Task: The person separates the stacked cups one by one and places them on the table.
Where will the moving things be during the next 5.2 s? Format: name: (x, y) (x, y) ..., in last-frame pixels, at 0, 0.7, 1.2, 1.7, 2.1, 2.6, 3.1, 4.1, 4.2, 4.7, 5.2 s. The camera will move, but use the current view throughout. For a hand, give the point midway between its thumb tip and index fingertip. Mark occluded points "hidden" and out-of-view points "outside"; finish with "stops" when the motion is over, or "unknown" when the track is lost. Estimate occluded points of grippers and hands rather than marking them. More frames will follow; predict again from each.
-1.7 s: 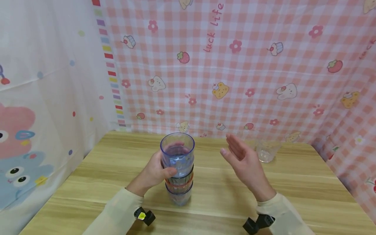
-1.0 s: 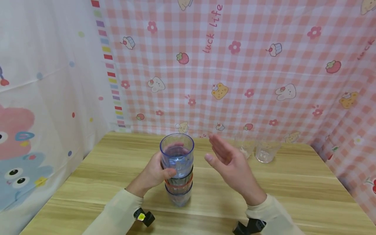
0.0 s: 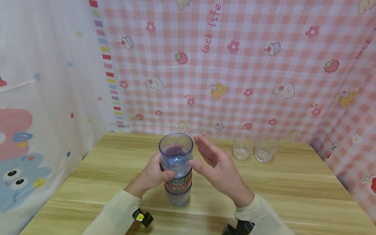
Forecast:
blue translucent cup: (176, 155) (176, 155) (176, 154) (177, 152) (180, 144) (186, 140) (195, 139) (212, 141) (213, 142) (216, 149) (218, 153)
right hand: (192, 147) (183, 147) (180, 146) (180, 144) (183, 139) (188, 136) (198, 134) (214, 135) (214, 136) (216, 141) (218, 146)

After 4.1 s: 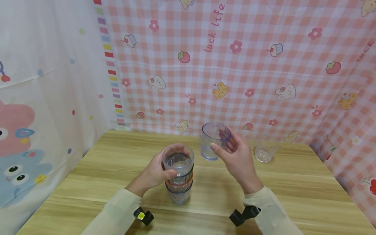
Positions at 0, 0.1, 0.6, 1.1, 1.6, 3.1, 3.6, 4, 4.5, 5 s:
blue translucent cup: (214, 140) (215, 142) (217, 149) (219, 153) (219, 154) (221, 146) stops
right hand: (215, 134) (215, 136) (217, 140) (219, 145) (219, 147) (220, 143) (219, 143) (221, 145) (223, 148) (223, 150)

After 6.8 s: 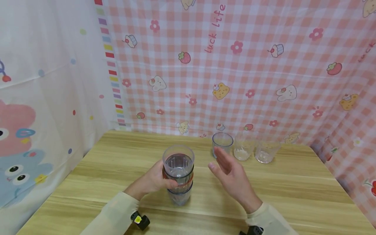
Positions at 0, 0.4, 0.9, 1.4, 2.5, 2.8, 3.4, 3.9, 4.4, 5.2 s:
clear ribbed cup: (179, 163) (179, 163) (179, 163) (179, 163) (178, 163) (178, 163) (178, 161) (180, 154) (185, 149) (206, 147)
right hand: (210, 153) (204, 154) (195, 155) (187, 155) (180, 156) (181, 156) (180, 154) (181, 146) (186, 142) (207, 138)

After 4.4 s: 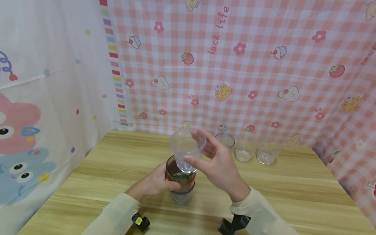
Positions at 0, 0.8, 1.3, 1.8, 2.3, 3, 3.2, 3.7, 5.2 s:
clear ribbed cup: (188, 149) (209, 147) (209, 152) (207, 158) (205, 163) (206, 165) (206, 164) (202, 160) (201, 149)
right hand: (189, 142) (210, 138) (209, 142) (207, 148) (205, 152) (206, 156) (206, 156) (205, 154) (203, 147)

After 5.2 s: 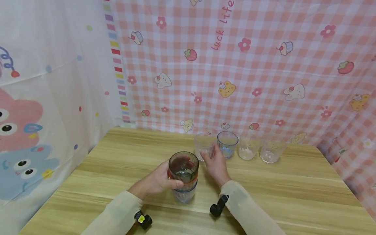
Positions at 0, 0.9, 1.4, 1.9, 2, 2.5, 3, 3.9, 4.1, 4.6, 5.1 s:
right hand: (205, 145) (208, 146) (210, 148) (210, 150) (209, 151) (207, 157) (201, 163) (189, 163) (188, 162) stops

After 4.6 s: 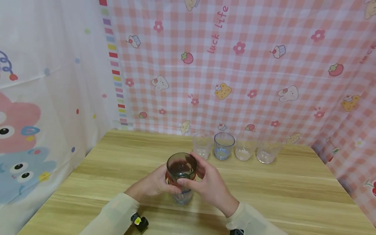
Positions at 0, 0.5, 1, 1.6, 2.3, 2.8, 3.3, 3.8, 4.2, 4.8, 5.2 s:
dark gray translucent cup: (182, 170) (183, 169) (182, 168) (184, 162) (196, 158) (210, 159) (223, 163) (236, 166) (244, 170) (253, 172) (261, 169)
right hand: (184, 163) (185, 161) (184, 160) (186, 154) (198, 151) (210, 152) (224, 154) (237, 157) (242, 161) (251, 162) (259, 162)

